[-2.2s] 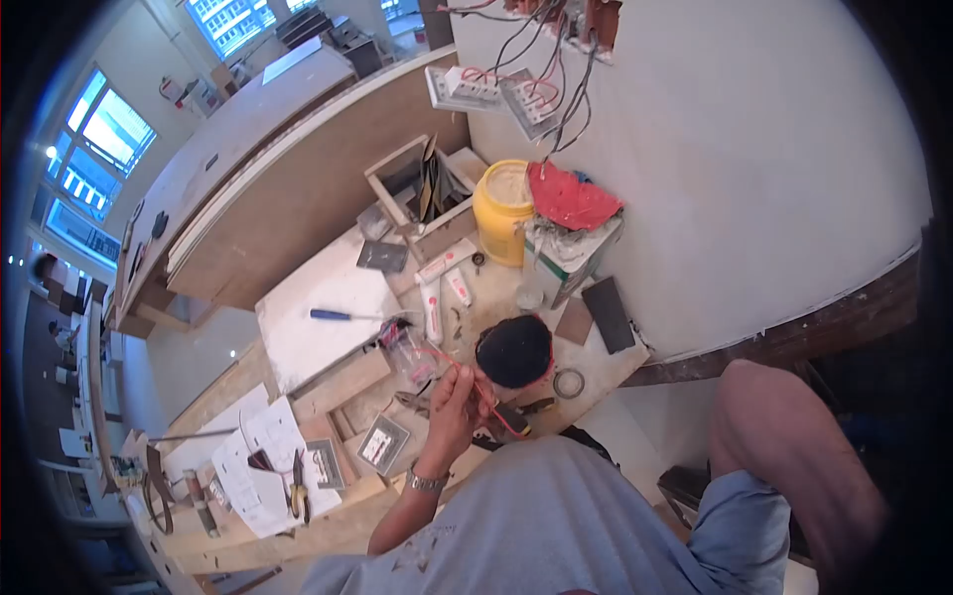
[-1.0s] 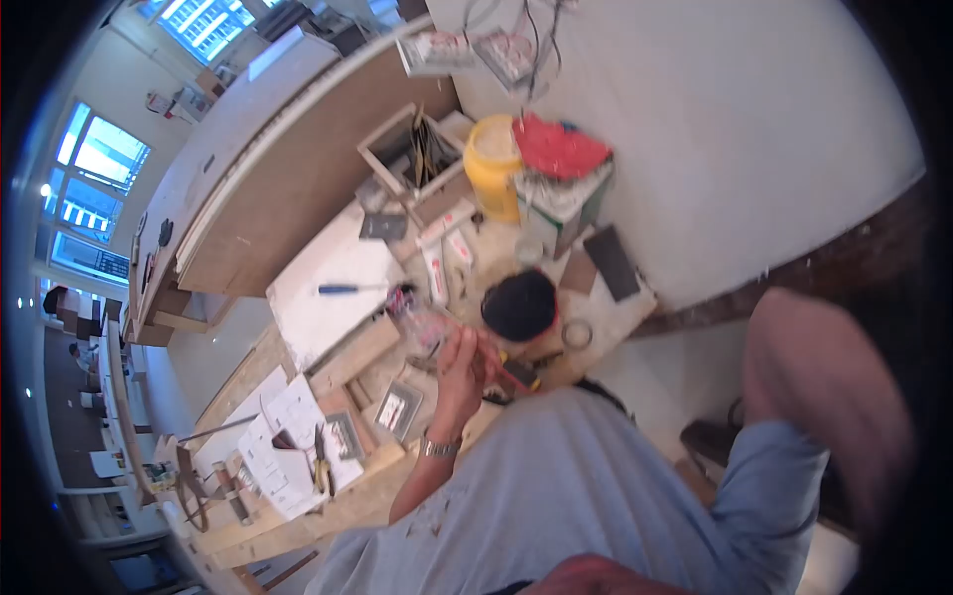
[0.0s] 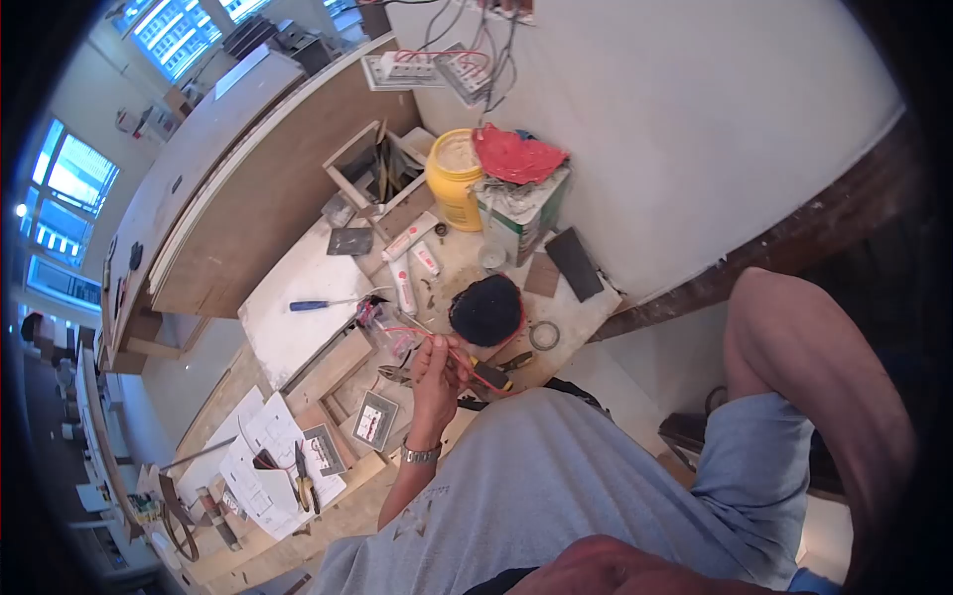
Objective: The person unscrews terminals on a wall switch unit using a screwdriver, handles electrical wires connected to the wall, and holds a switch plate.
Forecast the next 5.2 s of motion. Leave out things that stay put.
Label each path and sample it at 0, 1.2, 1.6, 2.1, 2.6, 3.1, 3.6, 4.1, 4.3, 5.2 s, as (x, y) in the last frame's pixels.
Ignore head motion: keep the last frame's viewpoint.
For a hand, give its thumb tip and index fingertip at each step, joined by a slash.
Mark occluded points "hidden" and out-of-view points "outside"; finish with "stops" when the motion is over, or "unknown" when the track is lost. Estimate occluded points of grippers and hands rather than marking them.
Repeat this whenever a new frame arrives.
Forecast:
short red wire: (450, 347) (443, 348) (446, 350) (446, 348) (446, 351) (445, 344) (447, 346) (452, 350) (447, 350) (421, 351)
left hand: (436, 338)/(453, 343) (437, 343)/(454, 349) (435, 339)/(452, 344) (437, 340)/(454, 344) (434, 341)/(453, 346) (434, 336)/(451, 341) (438, 339)/(457, 345) (442, 341)/(460, 348) (440, 346)/(457, 351) (408, 342)/(427, 346)

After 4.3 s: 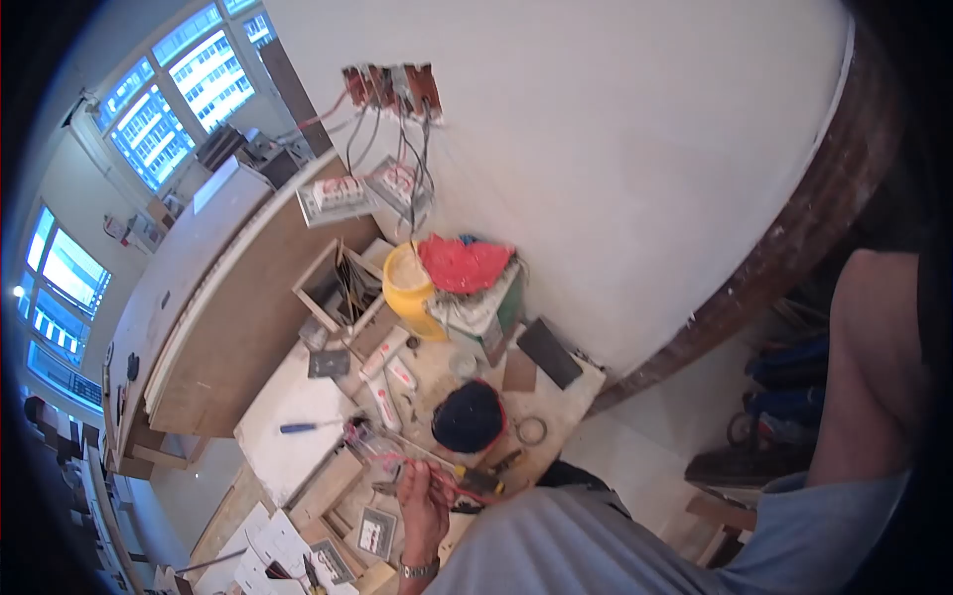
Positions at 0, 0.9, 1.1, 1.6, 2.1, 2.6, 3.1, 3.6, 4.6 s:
short red wire: (424, 467) (402, 470) (397, 459) (389, 449) (390, 455) (401, 450) (408, 451) (413, 453) (407, 295)
left hand: (418, 464)/(435, 467) (387, 463)/(406, 464) (380, 452)/(397, 452) (368, 444)/(385, 443) (360, 452)/(377, 450) (386, 447)/(394, 448) (396, 450)/(400, 450) (400, 446)/(410, 450) (432, 469)/(440, 469)

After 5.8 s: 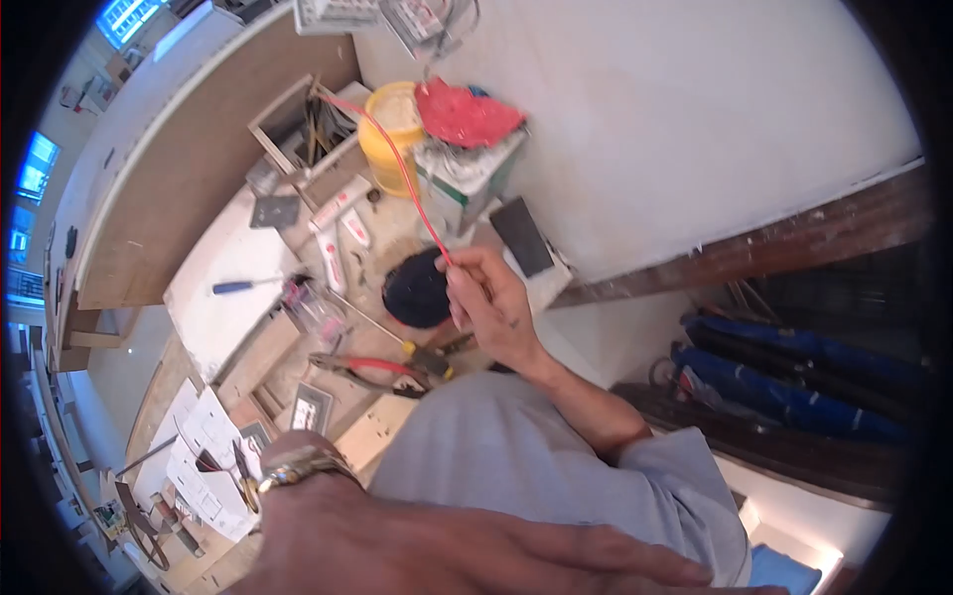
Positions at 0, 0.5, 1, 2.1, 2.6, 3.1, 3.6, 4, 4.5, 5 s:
short red wire: (420, 208) (397, 216) (460, 178) (569, 59) (552, 41) (516, 28) (489, 19) (498, 21) (504, 1) outside
right hand: (452, 273)/(441, 267) (442, 281)/(429, 274) (488, 255)/(479, 241) (576, 113)/(574, 101) (553, 92)/(564, 75) (504, 81)/(520, 58) (480, 65)/(494, 46) (500, 48)/(496, 22) (512, 9)/outside outside

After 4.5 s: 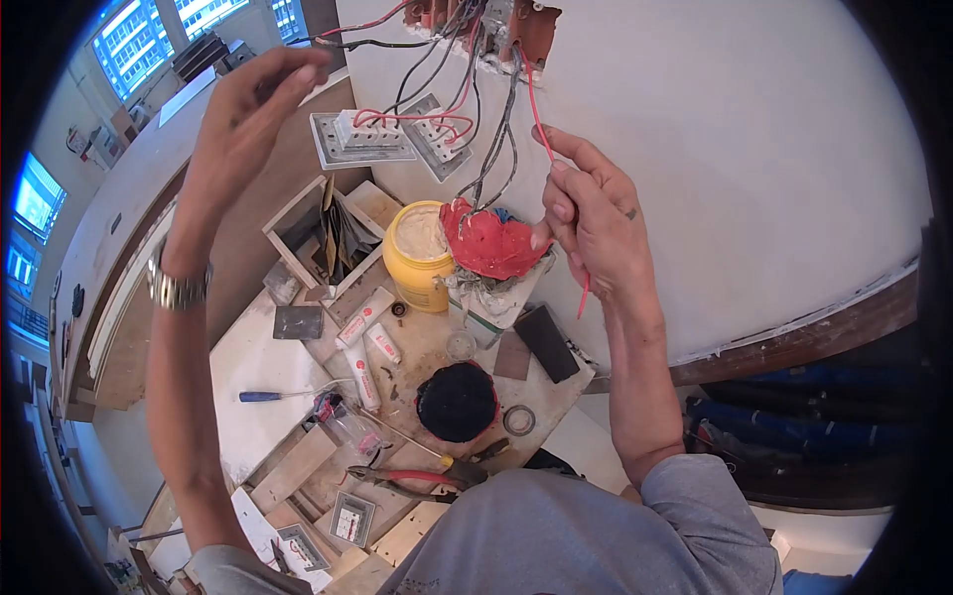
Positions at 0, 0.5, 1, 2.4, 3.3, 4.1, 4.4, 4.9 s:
short red wire: (548, 149) (556, 134) (576, 124) (571, 122) (550, 78) (557, 86) (544, 75) (530, 58)
left hand: (306, 72)/(322, 60) (421, 30)/(437, 23) (456, 37)/(461, 38) (460, 33)/(474, 35) (471, 28)/(472, 42) (467, 21)/(457, 30) (442, 33)/(433, 29) (422, 48)/(397, 56)
right hand: (560, 165)/(534, 137) (572, 151)/(549, 131) (586, 142)/(568, 121) (569, 134)/(556, 109) (557, 86)/(539, 72) (582, 152)/(576, 133) (576, 130)/(562, 126) (572, 151)/(552, 146)

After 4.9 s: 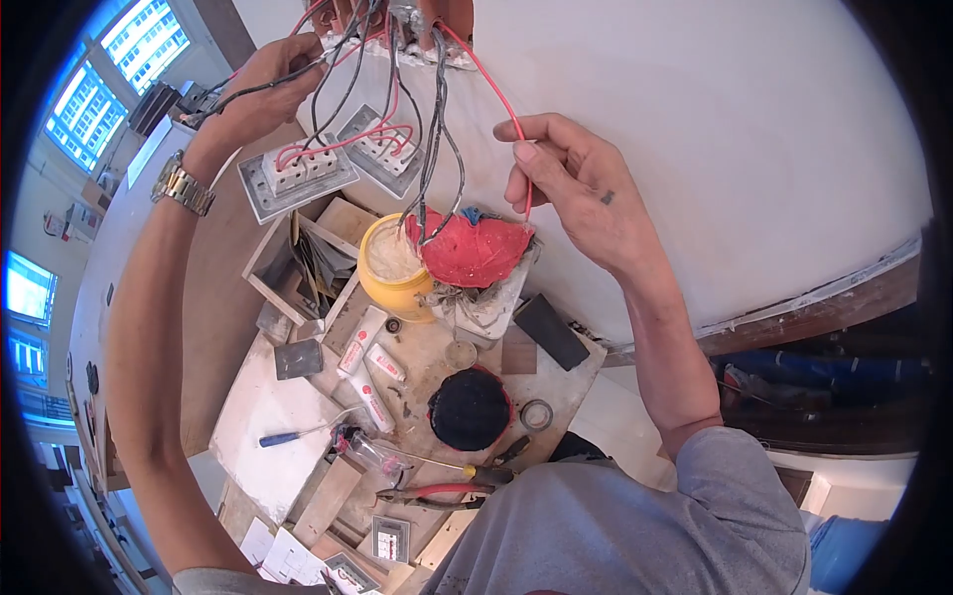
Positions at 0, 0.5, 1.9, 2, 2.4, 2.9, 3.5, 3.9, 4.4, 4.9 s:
short red wire: (454, 39) (448, 30) (454, 36) (453, 35) (482, 90) stops
left hand: (332, 61)/(310, 77) (320, 78)/(300, 92) (311, 84)/(299, 91) (311, 84)/(300, 89) (237, 114)/(238, 105) (308, 541)/(307, 527) (415, 544)/(416, 532) (413, 545)/(406, 535) (414, 556)/(371, 555) (414, 552)/(374, 545)
right hand: (523, 141)/(500, 139) (509, 128)/(491, 131) (509, 159)/(492, 162) (511, 163)/(492, 163) (539, 169)/(516, 154) (562, 389)/(550, 387) (511, 505)/(502, 494) (532, 488)/(524, 480) (525, 463)/(514, 457) (521, 450)/(513, 444)

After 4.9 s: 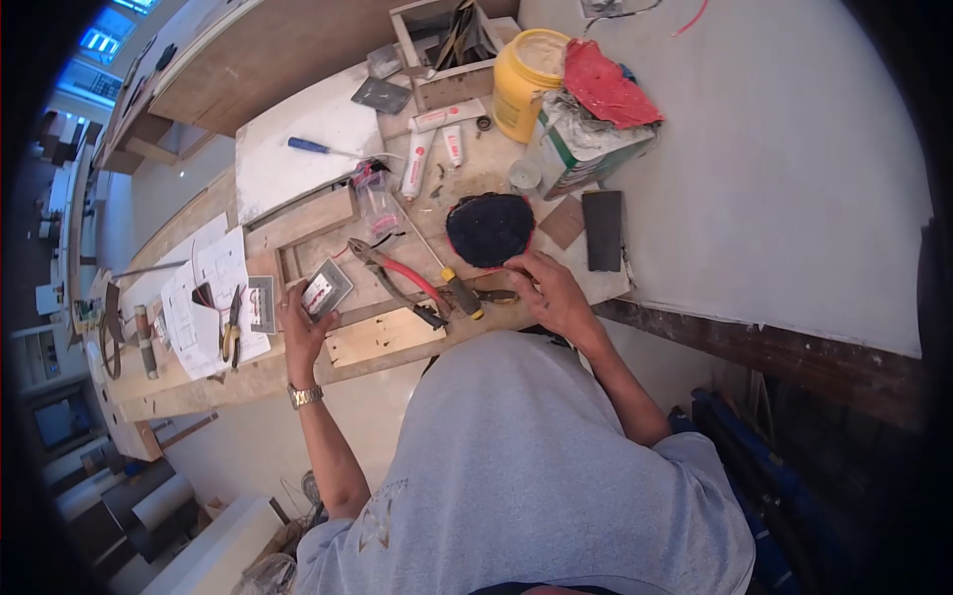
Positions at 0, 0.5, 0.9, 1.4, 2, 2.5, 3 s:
gray switch plate with white terminals and red jumper: (323, 292) (322, 293) (323, 293) (324, 294) (343, 303) (462, 273) (471, 231)
left hand: (333, 318)/(307, 283) (337, 319)/(305, 285) (334, 320)/(302, 289) (338, 319)/(305, 300) (357, 332)/(318, 315) (459, 313)/(429, 263) (465, 279)/(389, 198)
right hand: (516, 277)/(512, 268) (471, 283)/(469, 271) (539, 236)/(535, 226) (547, 260)/(544, 253) (479, 289)/(474, 278) (496, 257)/(480, 254) (525, 229)/(507, 223)

